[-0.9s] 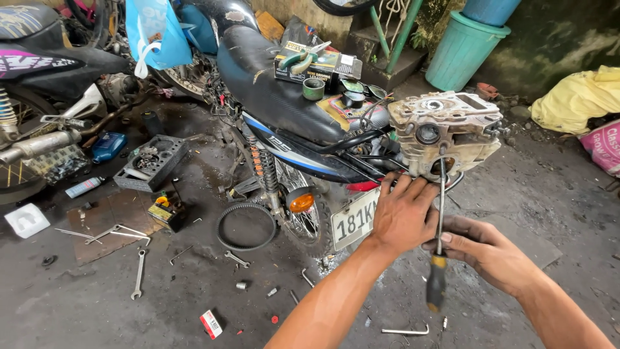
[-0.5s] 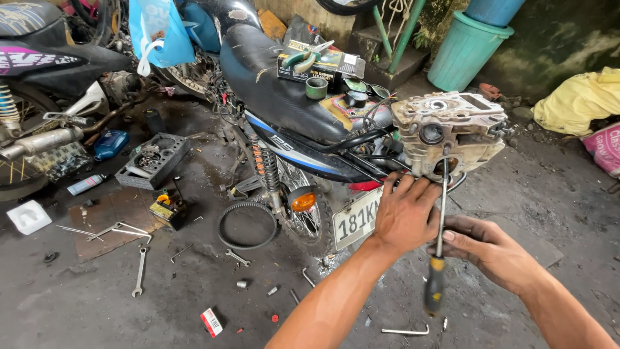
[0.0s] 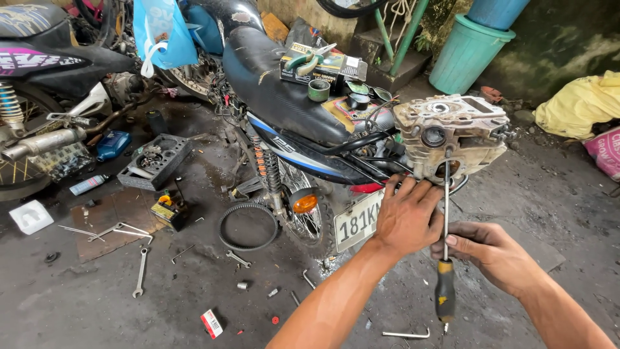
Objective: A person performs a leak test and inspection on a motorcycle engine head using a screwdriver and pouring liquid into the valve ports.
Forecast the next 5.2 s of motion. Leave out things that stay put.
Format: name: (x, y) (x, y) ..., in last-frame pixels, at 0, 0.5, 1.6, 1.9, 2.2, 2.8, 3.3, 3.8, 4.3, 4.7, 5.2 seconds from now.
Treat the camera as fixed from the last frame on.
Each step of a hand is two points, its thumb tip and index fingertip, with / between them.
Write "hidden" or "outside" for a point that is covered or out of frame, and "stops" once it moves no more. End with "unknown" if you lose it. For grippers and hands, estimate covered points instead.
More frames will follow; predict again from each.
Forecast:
right hand: (446, 240)/(439, 240) (445, 238)/(442, 242) (445, 238)/(445, 240) (447, 241)/(432, 231) (440, 244)/(446, 243) (444, 237)/(429, 229) (442, 241)/(436, 239) (435, 245)/(442, 242) (444, 239)/(431, 236) (443, 241)/(432, 247) (438, 244)/(447, 245)

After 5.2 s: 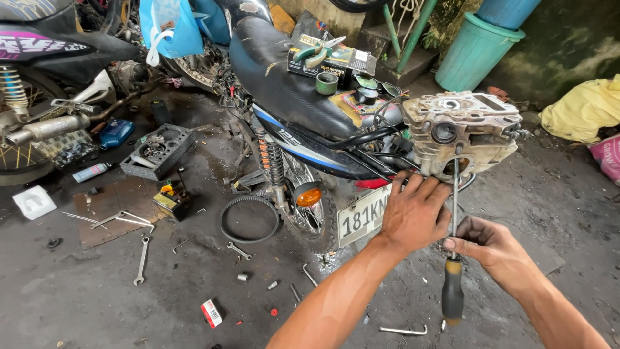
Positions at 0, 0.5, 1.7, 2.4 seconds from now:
right hand: (443, 242)/(451, 243) (445, 240)/(430, 235) (445, 239)/(441, 243) (443, 238)/(440, 248)

